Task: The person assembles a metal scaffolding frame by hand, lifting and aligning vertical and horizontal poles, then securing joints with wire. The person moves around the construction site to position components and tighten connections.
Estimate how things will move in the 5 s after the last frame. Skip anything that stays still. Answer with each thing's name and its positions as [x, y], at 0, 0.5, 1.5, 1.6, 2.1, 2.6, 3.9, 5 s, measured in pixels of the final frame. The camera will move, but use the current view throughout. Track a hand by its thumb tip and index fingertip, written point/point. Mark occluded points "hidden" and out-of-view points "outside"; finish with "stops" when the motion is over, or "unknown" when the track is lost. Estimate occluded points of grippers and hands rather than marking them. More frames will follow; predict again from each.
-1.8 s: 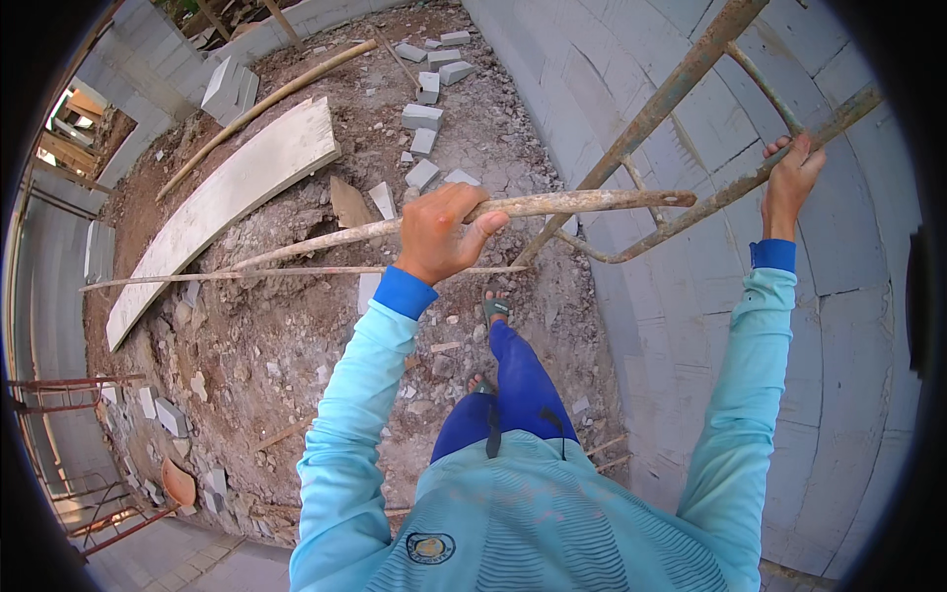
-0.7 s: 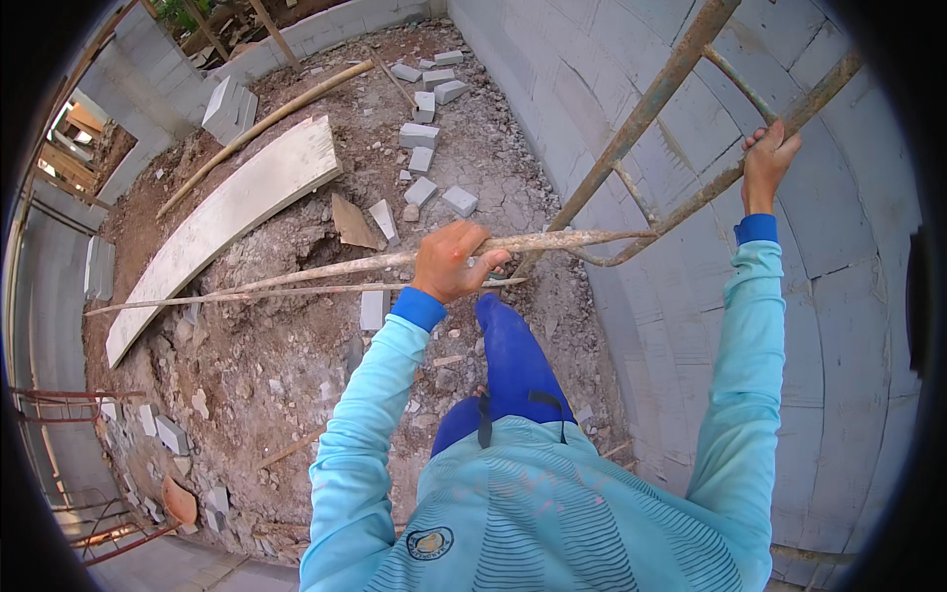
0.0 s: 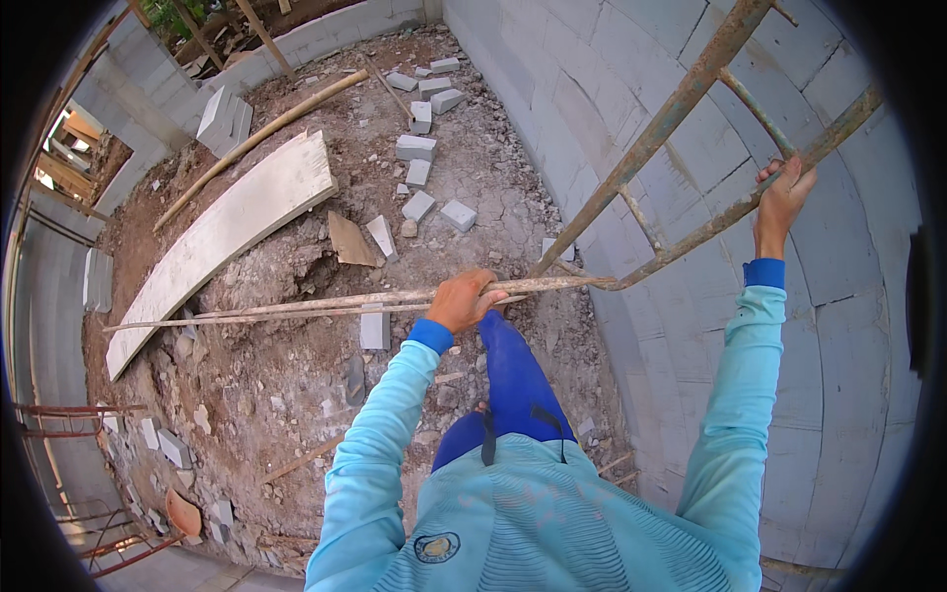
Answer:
rusty folding metal cross brace with pink paint: [333, 306] [363, 326] [425, 334] [420, 335] [427, 335] [428, 348] [302, 380] [268, 427]
left hand: [504, 297]/[489, 285] [511, 348]/[494, 338] [480, 328]/[480, 311] [478, 330]/[478, 315] [481, 333]/[482, 328] [493, 350]/[488, 350] [360, 369]/[371, 370] [358, 432]/[369, 432]
right hand: [789, 157]/[791, 152] [610, 339]/[603, 346] [538, 317]/[537, 324] [535, 318]/[534, 324] [540, 320]/[536, 323] [554, 317]/[551, 320] [488, 389]/[489, 369] [295, 435]/[318, 427]

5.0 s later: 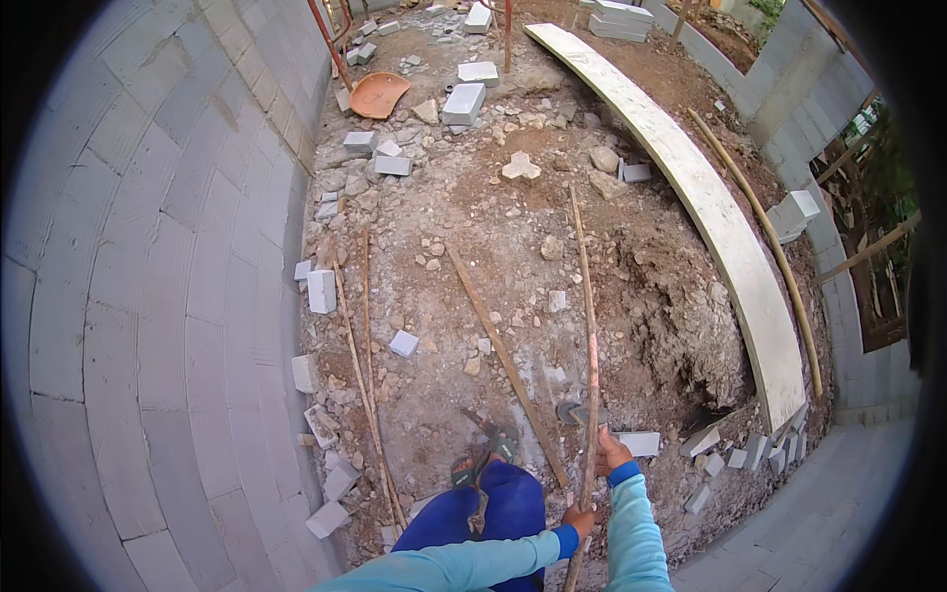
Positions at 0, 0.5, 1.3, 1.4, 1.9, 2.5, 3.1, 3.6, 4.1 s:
rusty folding metal cross brace with pink paint: [593, 363] [584, 321] [496, 139] [484, 111] [453, 41] [442, 5] outside outside outside
left hand: [600, 511]/[589, 510] [582, 384]/[572, 411] [532, 212]/[526, 237] [518, 177]/[515, 198] [486, 79]/[484, 90] [476, 20]/[476, 26] outside/[435, 3] outside outside
right hand: [603, 432]/[594, 442] [557, 474]/[559, 479] [503, 288]/[513, 292] [489, 250]/[501, 252] [477, 117]/[488, 118] [484, 45]/[489, 45] [437, 14]/[443, 15] [433, 5]/[437, 6] outside

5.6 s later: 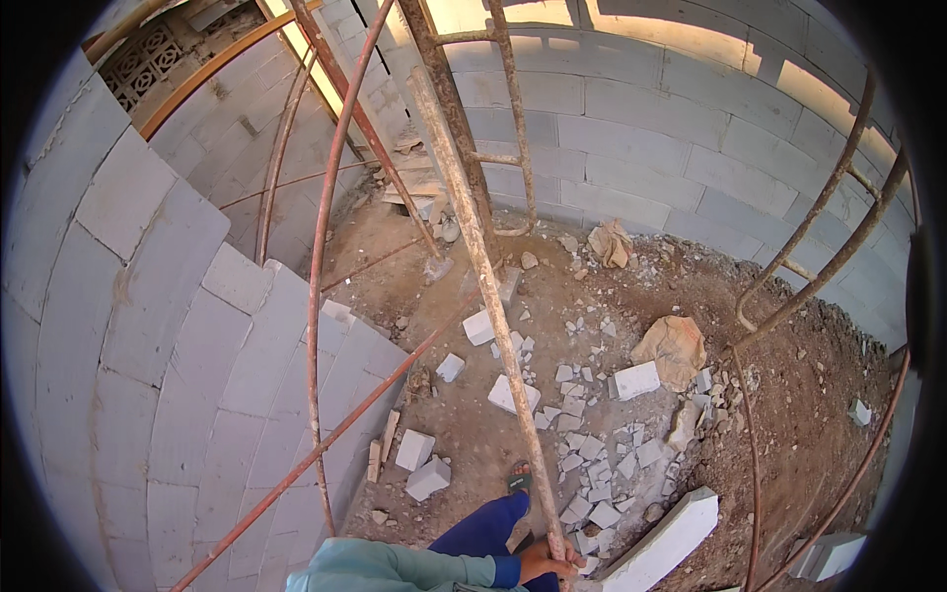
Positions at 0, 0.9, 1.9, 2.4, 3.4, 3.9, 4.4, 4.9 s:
rusty folding metal cross brace with pink paint: [488, 289] [424, 208] [415, 233] [410, 219] [368, 196] [353, 133] [321, 110] [302, 100]
left hand: [571, 567]/[566, 560] [515, 353]/[521, 351] [400, 238]/[445, 239] [356, 252]/[413, 246] [377, 203]/[384, 197] [326, 227]/[308, 223] [341, 256]/[323, 254] [346, 253]/[324, 251]
right hand: [558, 579]/[570, 577] [541, 474]/[552, 467] [567, 440]/[578, 426] [554, 424]/[561, 406] [508, 377]/[519, 362] [452, 239]/[459, 228] [432, 194]/[431, 185] [377, 167]/[374, 156]

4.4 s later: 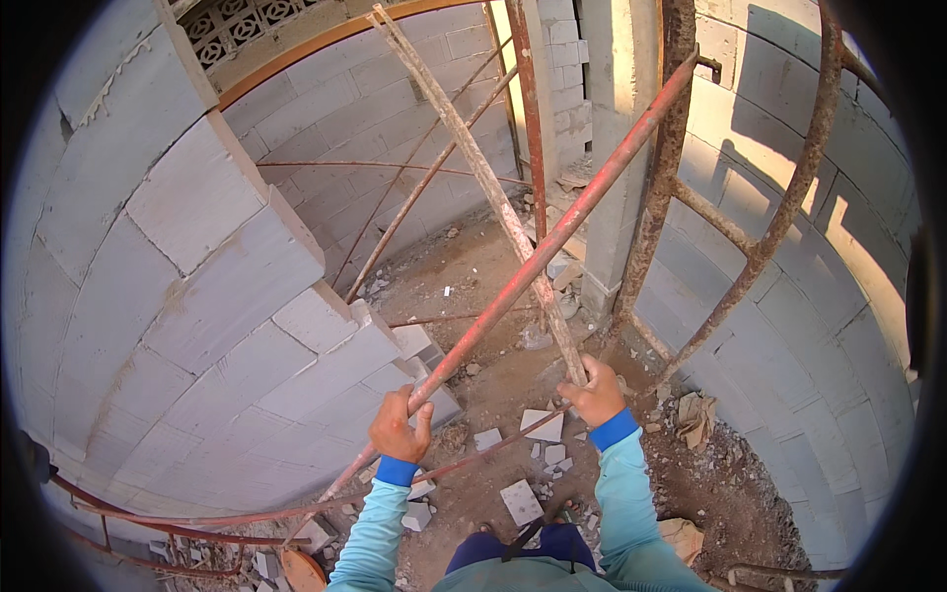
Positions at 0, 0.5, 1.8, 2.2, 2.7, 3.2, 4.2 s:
rusty folding metal cross brace with pink paint: [488, 185] [459, 165] [480, 139] [446, 145] [421, 166] [425, 165] [457, 159]
left hand: [429, 405]/[412, 388] [435, 410]/[413, 391] [445, 421]/[415, 402] [437, 417]/[408, 399] [434, 415]/[406, 401] [434, 420]/[408, 407] [429, 424]/[409, 418]
right hand: [560, 388]/[566, 367] [520, 311]/[525, 289] [419, 104]/[428, 104] [394, 114]/[403, 114] [432, 220]/[436, 216] [453, 263]/[463, 254] [478, 266]/[487, 261]

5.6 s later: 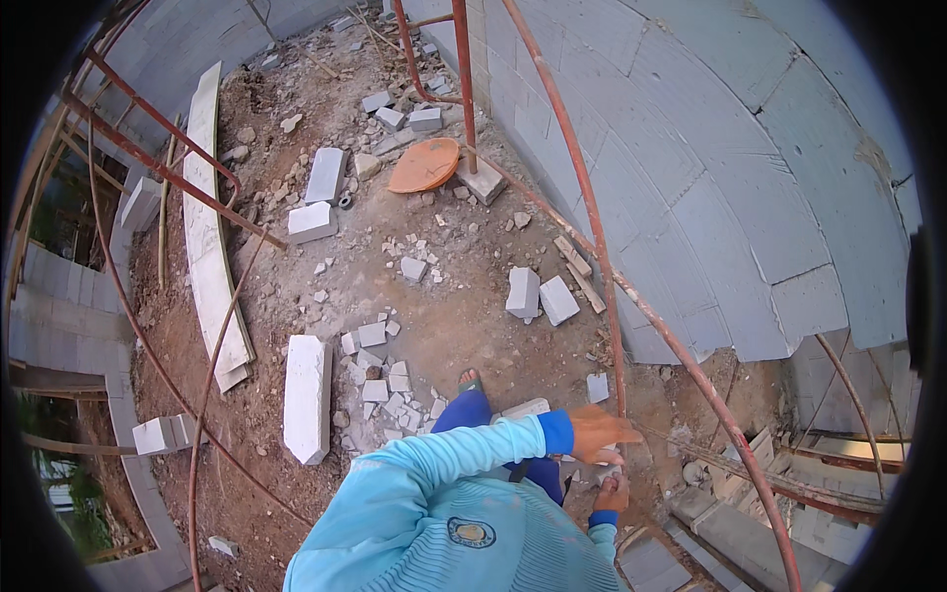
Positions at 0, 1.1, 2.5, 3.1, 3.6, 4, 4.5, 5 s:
left hand: [614, 464]/[638, 436] [362, 418]/[357, 416] [279, 125]/[283, 132] [277, 102]/[280, 107] [283, 78]/[285, 82] [286, 59]/[286, 64] [292, 51]/[292, 56] [291, 51]/[291, 57]
right hand: [608, 480]/[615, 472] [496, 274]/[498, 279] [382, 104]/[384, 106] [326, 26]/[331, 27] [351, 43]/[367, 43] [358, 45]/[378, 39] [379, 51]/[394, 41] [388, 51]/[394, 49]

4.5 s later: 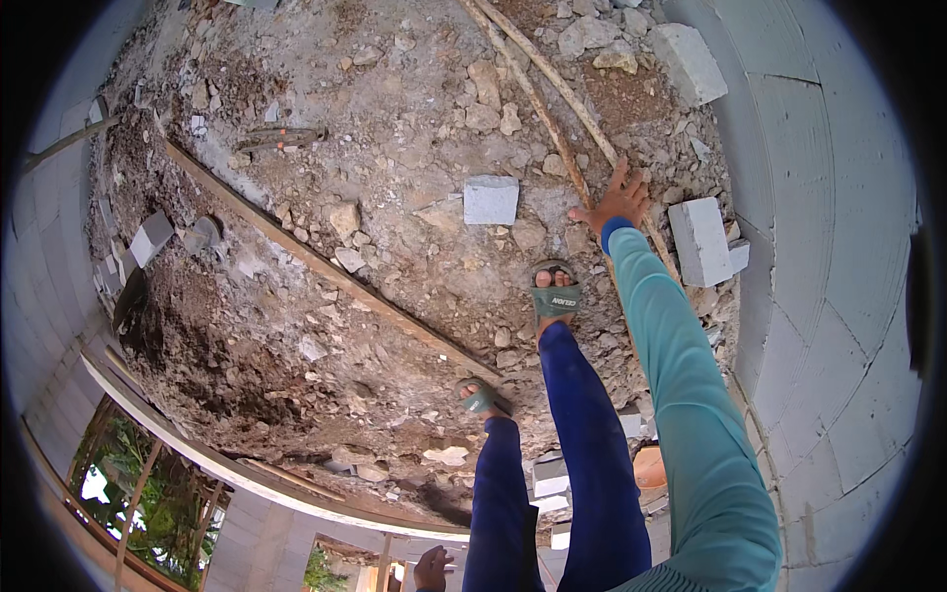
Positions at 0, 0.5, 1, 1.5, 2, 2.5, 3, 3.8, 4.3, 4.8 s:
rusty folding metal cross brace: [555, 111] [512, 65] [424, 76] [514, 548] [532, 569] outside hidden outside outside outside
left hand: [436, 554]/[439, 545] [417, 546]/[420, 535] [413, 503]/[416, 485] [433, 480]/[466, 429] [536, 530]/[523, 531] outside outside outside outside outside
right hand: [576, 211]/[627, 157] [606, 209]/[620, 181] [576, 401]/[595, 362] outside outside outside outside outside outside outside

